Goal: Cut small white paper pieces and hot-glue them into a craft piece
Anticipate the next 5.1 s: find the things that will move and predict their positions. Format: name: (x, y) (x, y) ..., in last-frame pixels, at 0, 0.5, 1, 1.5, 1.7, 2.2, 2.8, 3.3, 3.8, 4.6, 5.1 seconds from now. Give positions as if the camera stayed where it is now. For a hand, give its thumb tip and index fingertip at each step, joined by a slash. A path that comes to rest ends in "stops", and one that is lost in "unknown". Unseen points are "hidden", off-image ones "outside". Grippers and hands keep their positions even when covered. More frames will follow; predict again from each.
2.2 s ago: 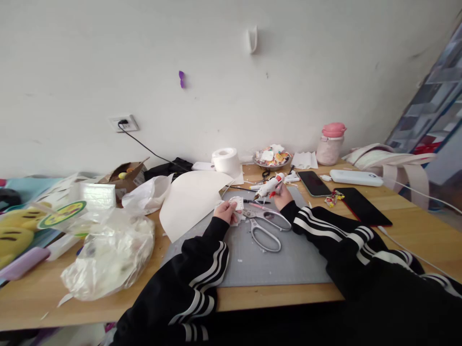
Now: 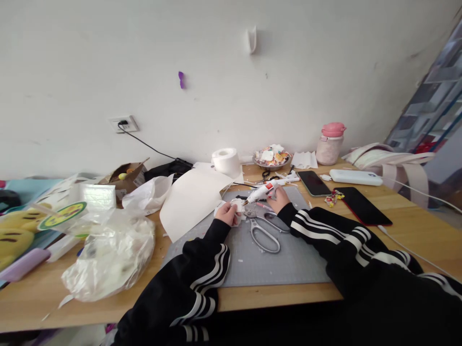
small white paper craft piece: (238, 209) (238, 209) (238, 210) (238, 209) (238, 209) (238, 209) (238, 209) (237, 209) (240, 209) (246, 216) (248, 216)
white hot glue gun: (261, 192) (262, 192) (262, 193) (264, 188) (264, 187) (262, 192) (262, 192) (262, 194) (282, 181) (270, 189) (270, 189)
left hand: (239, 205)/(238, 211) (238, 206)/(238, 210) (238, 207)/(238, 211) (239, 207)/(238, 212) (239, 207)/(239, 210) (240, 206)/(239, 210) (239, 206)/(238, 210) (237, 205)/(236, 210) (241, 207)/(239, 212) (247, 213)/(246, 217) (249, 213)/(248, 216)
right hand: (268, 198)/(267, 194) (269, 197)/(269, 194) (269, 196)/(269, 194) (267, 193)/(270, 189) (266, 193)/(270, 189) (270, 196)/(268, 191) (270, 197)/(267, 191) (269, 197)/(267, 191) (271, 184)/(275, 191) (255, 206)/(254, 207) (253, 213)/(252, 214)

